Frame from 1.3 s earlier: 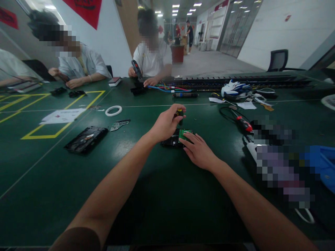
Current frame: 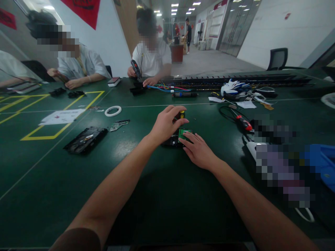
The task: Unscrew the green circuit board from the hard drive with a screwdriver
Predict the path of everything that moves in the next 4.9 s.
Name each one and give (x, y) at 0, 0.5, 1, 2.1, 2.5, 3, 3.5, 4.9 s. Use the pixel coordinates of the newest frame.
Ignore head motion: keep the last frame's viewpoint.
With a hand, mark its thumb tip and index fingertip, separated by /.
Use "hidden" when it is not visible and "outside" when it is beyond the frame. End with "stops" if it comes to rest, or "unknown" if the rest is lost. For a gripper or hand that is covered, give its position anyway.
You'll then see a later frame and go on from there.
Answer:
left hand: (186, 120)/(187, 110) (185, 118)/(186, 108) (183, 118)/(187, 106) stops

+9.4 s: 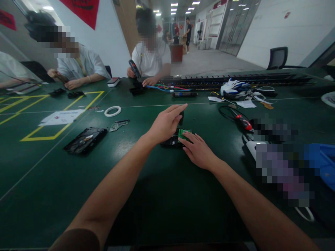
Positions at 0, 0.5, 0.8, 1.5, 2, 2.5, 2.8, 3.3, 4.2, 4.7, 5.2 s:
left hand: (180, 115)/(190, 105) (182, 116)/(188, 108) (181, 116)/(188, 107) (179, 115)/(188, 107) (181, 116)/(188, 108) (181, 116)/(186, 110) (183, 117)/(185, 110) (180, 117)/(190, 109) stops

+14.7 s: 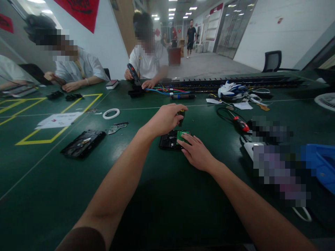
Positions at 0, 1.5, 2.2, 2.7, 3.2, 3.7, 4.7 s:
left hand: (181, 116)/(189, 111) (180, 116)/(182, 114) (185, 116)/(184, 117) stops

